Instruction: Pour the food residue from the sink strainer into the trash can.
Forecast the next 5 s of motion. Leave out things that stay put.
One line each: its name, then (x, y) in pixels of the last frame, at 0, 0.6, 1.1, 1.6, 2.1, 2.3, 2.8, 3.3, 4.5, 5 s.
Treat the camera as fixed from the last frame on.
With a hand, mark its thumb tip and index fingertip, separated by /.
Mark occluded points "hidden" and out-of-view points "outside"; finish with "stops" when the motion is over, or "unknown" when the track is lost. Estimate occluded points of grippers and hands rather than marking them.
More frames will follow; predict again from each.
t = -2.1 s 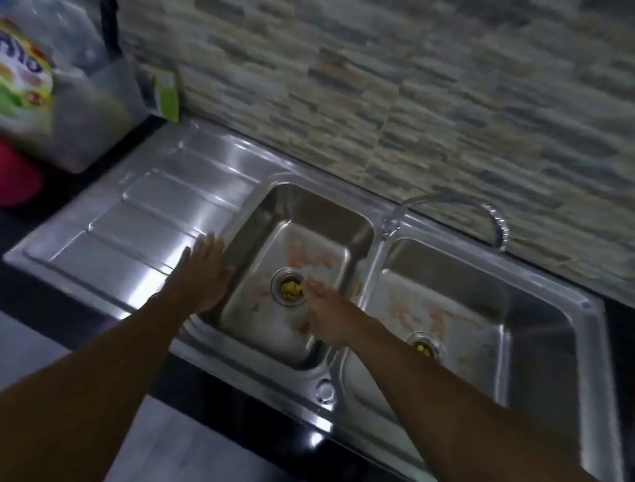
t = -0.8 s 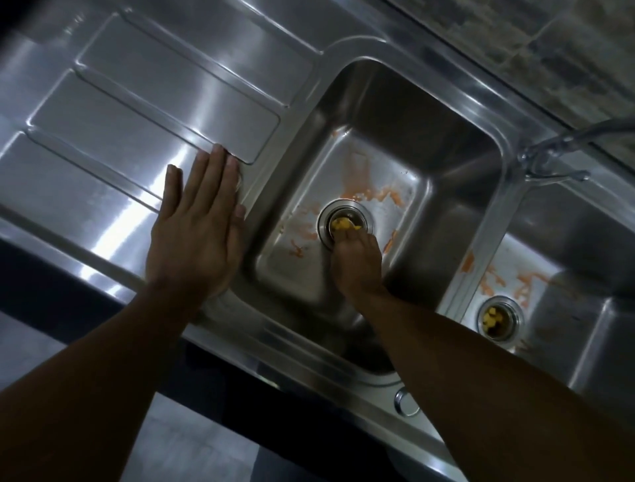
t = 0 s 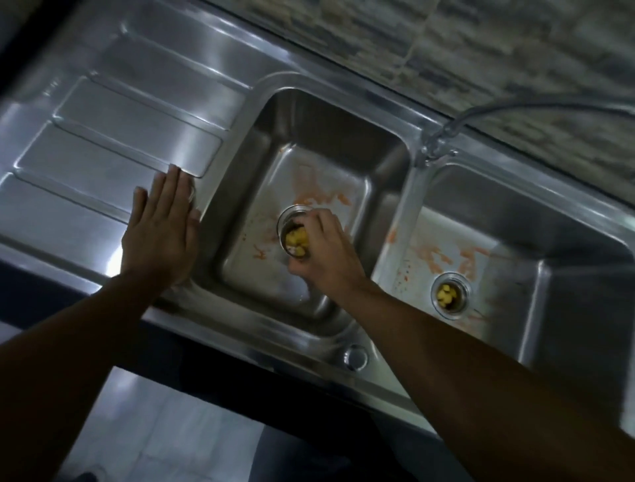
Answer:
round metal sink strainer basket: (297, 238) (441, 258) (413, 304) stops
round metal sink strainer basket: (449, 295) (449, 295) (449, 295) (449, 295) (449, 295) (452, 295) (456, 293) (471, 323) (476, 334) (476, 334)
left hand: (194, 211)/(183, 176) (386, 293)/(383, 254) (418, 261)/(411, 227) (418, 258)/(411, 225) (414, 258)/(410, 225) (414, 259)/(411, 225) (415, 259)/(411, 226) (414, 259)/(412, 225) (512, 398)/(496, 351) (513, 402)/(501, 358)
right hand: (290, 264)/(299, 219) (434, 281)/(459, 238) (409, 318)/(427, 283) (404, 316)/(427, 282) (444, 314)/(444, 303) (446, 313)/(447, 303) (452, 311)/(458, 303) (457, 329)/(478, 306) outside outside

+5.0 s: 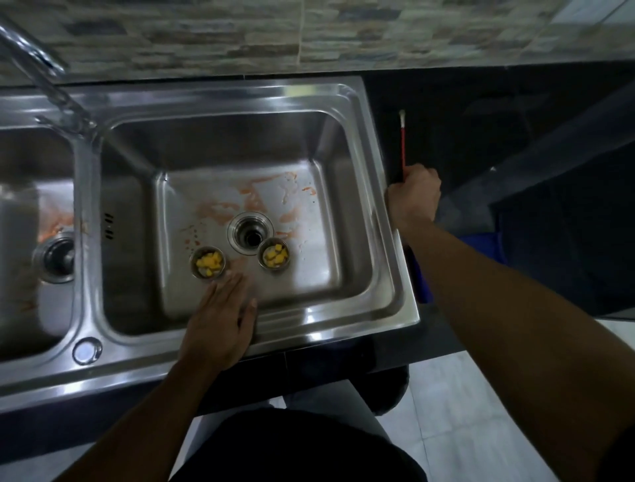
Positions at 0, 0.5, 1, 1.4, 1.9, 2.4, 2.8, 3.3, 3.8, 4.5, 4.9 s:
round metal sink strainer basket: (208, 263) (208, 263) (208, 263) (211, 263) (216, 262) (236, 266) (410, 373) (418, 403) (393, 380) (380, 376) (377, 371)
thin red paintbrush: (404, 169) (365, 165) (275, 278) (271, 299) (274, 297) (345, 335) (522, 481) outside (430, 452) (406, 435) (409, 429)
left hand: (252, 300)/(248, 269) (248, 302)/(242, 271) (186, 289)/(180, 269) (213, 289)/(199, 248) (223, 278)/(211, 246) (245, 298)/(229, 248) (424, 419)/(425, 347) (429, 437)/(432, 390) (394, 402)/(404, 369) (380, 390)/(393, 369) (375, 387)/(388, 364)
right hand: (406, 185)/(406, 179) (366, 180)/(369, 140) (269, 278)/(269, 268) (269, 295)/(262, 295) (272, 297)/(267, 272) (339, 311)/(341, 294) (516, 451)/(511, 432) outside/(491, 466) (423, 432)/(422, 419) (403, 418)/(404, 407) (407, 415)/(408, 405)

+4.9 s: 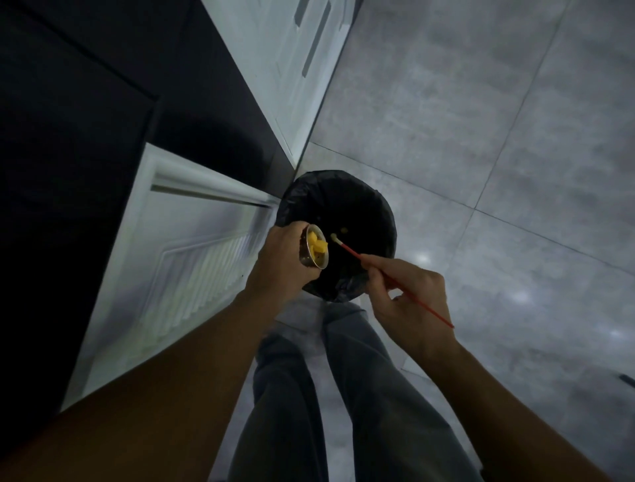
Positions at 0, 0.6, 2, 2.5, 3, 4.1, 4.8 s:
round metal sink strainer basket: (315, 246) (323, 245) (327, 258) (328, 255) (326, 249) hidden outside
thin red paintbrush: (392, 281) (393, 295) (386, 293) (391, 292) (393, 287) hidden outside
left hand: (324, 271)/(311, 227) (331, 266)/(320, 225) (336, 279)/(326, 236) (338, 277)/(326, 233) (335, 270)/(325, 227) unknown
right hand: (373, 267)/(363, 254) (372, 278)/(362, 265) (363, 277)/(349, 268) (368, 275)/(354, 266) (371, 271)/(358, 261) unknown

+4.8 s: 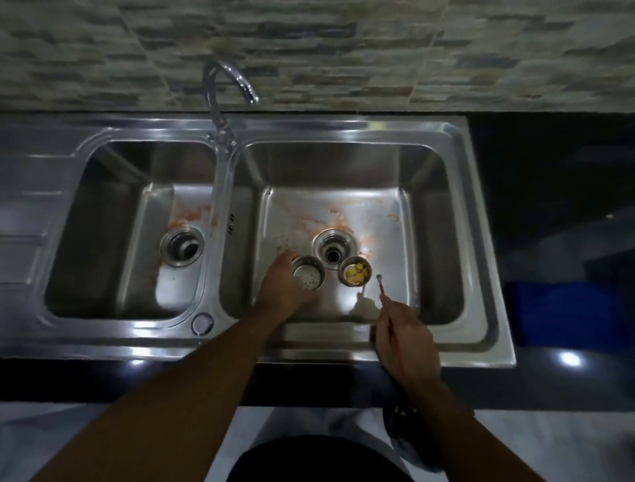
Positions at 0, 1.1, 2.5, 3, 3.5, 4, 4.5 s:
round metal sink strainer basket: (355, 271) (355, 271) (419, 311) (567, 479) (482, 431) (460, 422) (456, 427)
thin red paintbrush: (392, 328) (396, 323) (492, 364) outside outside outside outside
left hand: (318, 295)/(302, 260) (353, 293)/(344, 248) (430, 341)/(421, 293) outside/(573, 451) (473, 449)/(488, 417) (449, 433)/(467, 409) (446, 437)/(464, 414)
right hand: (388, 313)/(383, 298) (386, 302)/(385, 292) (492, 352)/(499, 333) outside outside (481, 465)/(477, 449) (475, 468)/(474, 453)

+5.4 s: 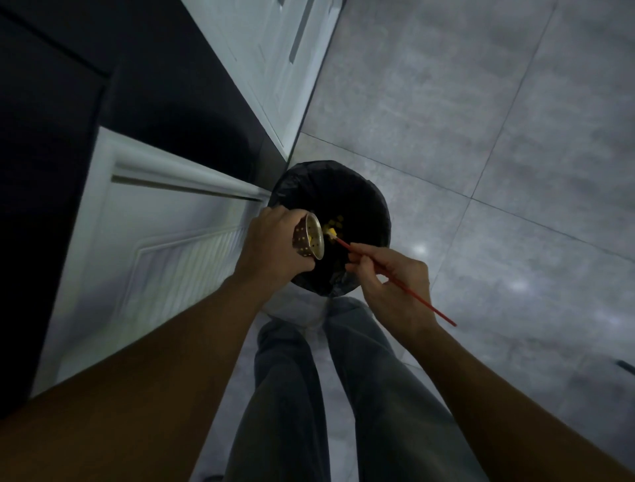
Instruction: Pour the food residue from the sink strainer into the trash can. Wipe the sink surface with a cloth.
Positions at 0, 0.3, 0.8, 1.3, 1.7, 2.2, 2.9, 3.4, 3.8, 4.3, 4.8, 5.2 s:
round metal sink strainer basket: (310, 236) (314, 235) (315, 242) (322, 238) (315, 236) (311, 232) (305, 241) (314, 251) (305, 257) (256, 269) hidden hidden
thin red paintbrush: (393, 279) (385, 284) (391, 279) (393, 279) (395, 278) (402, 276) (404, 284) (392, 295) (428, 304) outside hidden hidden
left hand: (314, 263)/(305, 217) (319, 262)/(311, 214) (320, 268)/(312, 221) (324, 263)/(319, 215) (317, 261)/(313, 212) (315, 260)/(308, 209) (311, 269)/(297, 220) (321, 280)/(311, 232) (312, 287)/(300, 240) (314, 345)/(202, 228) unknown
right hand: (364, 254)/(351, 242) (349, 256)/(334, 244) (361, 255)/(348, 241) (361, 256)/(346, 244) (360, 255)/(345, 244) (372, 255)/(357, 246) (375, 265)/(363, 252) (362, 275)/(347, 261) (398, 281)/(383, 268) (554, 290)/(490, 241) unknown

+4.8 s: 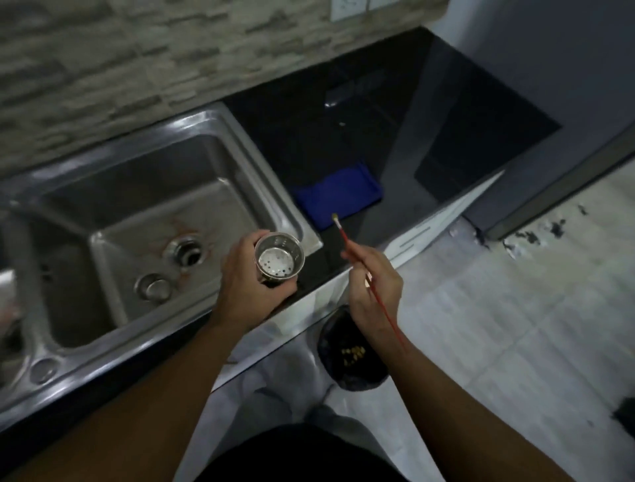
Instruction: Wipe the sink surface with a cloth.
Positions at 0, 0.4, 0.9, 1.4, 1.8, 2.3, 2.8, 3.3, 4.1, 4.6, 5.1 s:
round metal sink strainer basket: (279, 257) (181, 246) (204, 260) (218, 259) stops
thin red paintbrush: (369, 283) (256, 240) (249, 250) (251, 254) (252, 255) (252, 225) (280, 153) (277, 147) (274, 141) stops
left hand: (295, 281)/(269, 234) (195, 265)/(169, 227) (211, 271)/(193, 244) (229, 267)/(208, 247) (231, 267)/(204, 245) (222, 253)/(222, 256) (249, 261)/(247, 273) (248, 262)/(247, 270) (272, 241)/(268, 222) (336, 224)/(318, 192) (316, 206)/(315, 196)
right hand: (360, 266)/(350, 243) (243, 227)/(235, 218) (238, 237)/(239, 225) (240, 239)/(239, 227) (240, 238)/(241, 227) (244, 211)/(241, 189) (276, 147)/(273, 130) (280, 151)/(272, 125) (320, 197)/(320, 166) (346, 209)/(340, 182) (328, 212)/(312, 179)

